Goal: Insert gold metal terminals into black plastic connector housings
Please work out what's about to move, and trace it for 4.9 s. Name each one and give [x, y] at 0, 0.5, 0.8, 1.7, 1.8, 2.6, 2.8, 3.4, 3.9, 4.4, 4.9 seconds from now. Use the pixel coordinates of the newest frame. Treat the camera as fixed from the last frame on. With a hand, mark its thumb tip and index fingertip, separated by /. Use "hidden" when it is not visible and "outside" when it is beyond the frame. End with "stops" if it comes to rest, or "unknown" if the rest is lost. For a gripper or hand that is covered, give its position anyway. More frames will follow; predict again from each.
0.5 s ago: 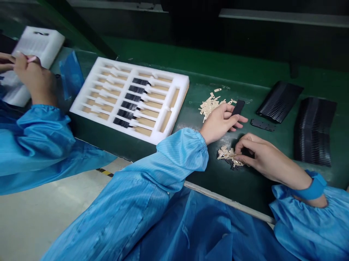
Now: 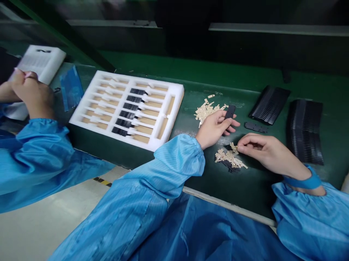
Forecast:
black plastic housing: [230, 114] [233, 120] [235, 122] [231, 123] [231, 122] [213, 105] [229, 119] [235, 128] [235, 128] [223, 113] [220, 112]
small gold and black terminal: [235, 149] [235, 142] [243, 135] [242, 130] [240, 131] [242, 128] [242, 128] [241, 133] [241, 132] [233, 113] [230, 109]
left hand: [232, 119]/[233, 118] [234, 126]/[237, 125] [237, 128]/[239, 127] [240, 127]/[233, 130] [239, 127]/[234, 129] [221, 110]/[218, 112] [234, 125]/[236, 120] [238, 135]/[237, 133] [239, 135]/[237, 133] [236, 116]/[229, 117] [233, 115]/[229, 116]
right hand: [236, 148]/[238, 151] [242, 138]/[244, 140] [250, 130]/[252, 130] [244, 132]/[243, 134] [242, 133]/[241, 137] [245, 132]/[244, 135] [245, 133]/[243, 136] [244, 134]/[243, 137] [247, 133]/[246, 137] [239, 135]/[236, 136] [257, 128]/[251, 128]

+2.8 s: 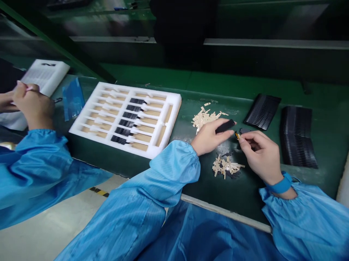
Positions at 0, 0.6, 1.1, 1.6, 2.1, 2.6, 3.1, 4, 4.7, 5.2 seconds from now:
black plastic housing: [225, 126] [231, 135] [231, 135] [219, 121] [216, 120] [232, 136] [237, 134] [239, 134] stops
small gold and black terminal: [238, 135] [237, 139] [237, 139] [228, 121] [225, 117] [242, 136] [246, 134] stops
left hand: [230, 132]/[232, 126] [234, 141]/[233, 139] [235, 141]/[233, 139] [231, 123]/[225, 124] [228, 122]/[225, 123] [239, 141]/[233, 134] [235, 139]/[239, 136] [240, 140]/[244, 134] [241, 141]/[243, 135] [242, 142]/[243, 136]
right hand: [240, 139]/[239, 143] [240, 141]/[239, 143] [243, 139]/[241, 143] [235, 141]/[233, 143] [251, 134]/[246, 134] [240, 138]/[243, 140] [244, 137]/[247, 137] stops

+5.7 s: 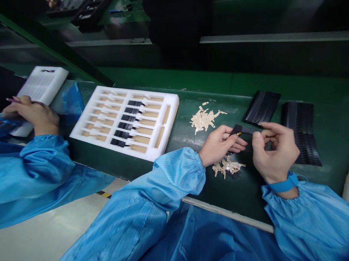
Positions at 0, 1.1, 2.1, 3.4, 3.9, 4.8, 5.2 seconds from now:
black plastic housing: [236, 131] [240, 137] [243, 136] [259, 138] [262, 139] [258, 137] [256, 153]
left hand: [239, 134]/[236, 135] [239, 142]/[238, 139] [245, 142]/[240, 138] [243, 137]/[239, 137] [245, 140]/[240, 139] [244, 138]/[239, 138] [244, 147]/[241, 147]
right hand: [254, 134]/[259, 125] [243, 139]/[246, 140] [246, 135]/[251, 136] [258, 133]/[261, 133] [256, 131]/[257, 135] [256, 128]/[253, 128] [257, 137]/[248, 147]

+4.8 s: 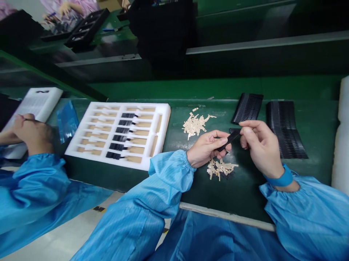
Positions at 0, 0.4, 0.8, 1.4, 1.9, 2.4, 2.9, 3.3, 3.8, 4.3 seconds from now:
black plastic housing: [230, 139] [220, 155] [219, 146] [211, 148] [214, 93] stops
black plastic housing: [236, 131] [236, 131] [236, 131] [236, 131] [240, 133] [216, 123] [212, 124] [221, 132] [216, 130] [222, 136]
small gold and black terminal: hidden hidden hidden hidden hidden [222, 156] [228, 140] [234, 141] [226, 139] [227, 142]
left hand: [231, 139]/[229, 139] [231, 148]/[230, 148] [232, 142]/[231, 142] [221, 130]/[222, 134] [217, 127]/[220, 131] [216, 127]/[214, 125] [218, 129]/[217, 129] [228, 138]/[229, 138] [224, 134]/[219, 137] [224, 140]/[224, 140]
right hand: [241, 129]/[239, 129] [241, 137]/[235, 147] [229, 144]/[228, 135] [227, 139]/[233, 140] [239, 135]/[240, 133] [225, 152]/[226, 150] [229, 140]/[228, 136] [231, 141]/[231, 140] [229, 139]/[229, 138] [228, 141]/[228, 142]

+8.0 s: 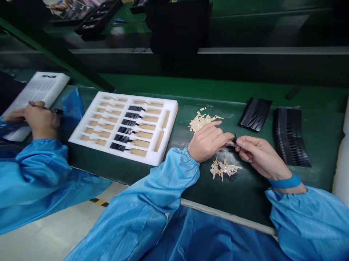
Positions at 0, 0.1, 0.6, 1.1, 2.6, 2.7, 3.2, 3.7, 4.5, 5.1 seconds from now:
small gold and black terminal: [235, 144] [236, 142] [242, 139] [244, 140] [243, 139] [242, 140] [235, 133] [237, 139] stops
left hand: [232, 142]/[232, 138] [233, 144]/[233, 139] [232, 142]/[234, 140] [235, 144]/[239, 142] [236, 146]/[237, 143] [237, 145]/[235, 144] [235, 138]/[235, 137] [234, 146]/[233, 143] [232, 147]/[234, 143] [229, 144]/[232, 140]
right hand: [236, 140]/[238, 149] [234, 142]/[237, 148] [238, 141]/[241, 142] [239, 141]/[242, 142] [240, 141]/[243, 144] [239, 142]/[242, 144] [256, 136]/[256, 130] [240, 143]/[240, 145] [240, 143]/[243, 146] [239, 142]/[240, 143]

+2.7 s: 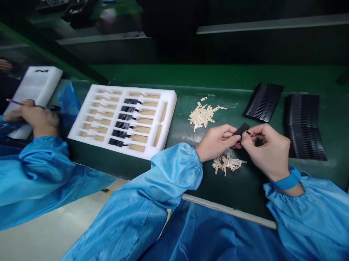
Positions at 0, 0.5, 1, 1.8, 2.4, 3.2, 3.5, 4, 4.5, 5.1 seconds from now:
black plastic housing: [240, 130] [234, 131] [237, 134] [238, 135] [236, 133] [238, 135] [238, 134] [240, 135] stops
small gold and black terminal: [248, 133] [240, 125] [242, 132] [246, 133] [245, 132] [248, 133] hidden hidden hidden hidden
left hand: [242, 139]/[240, 137] [240, 130]/[239, 129] [238, 140]/[237, 136] [236, 140]/[239, 136] [233, 137]/[236, 133] [234, 138]/[237, 134] [235, 140]/[238, 136] [244, 140]/[239, 137] stops
right hand: [244, 134]/[247, 138] [264, 128]/[265, 121] [245, 136]/[245, 139] [245, 136]/[248, 140] [244, 135]/[245, 136] [246, 135]/[248, 138] [249, 134]/[250, 128] [246, 133]/[250, 135] [245, 132]/[250, 135] [246, 137]/[249, 134]

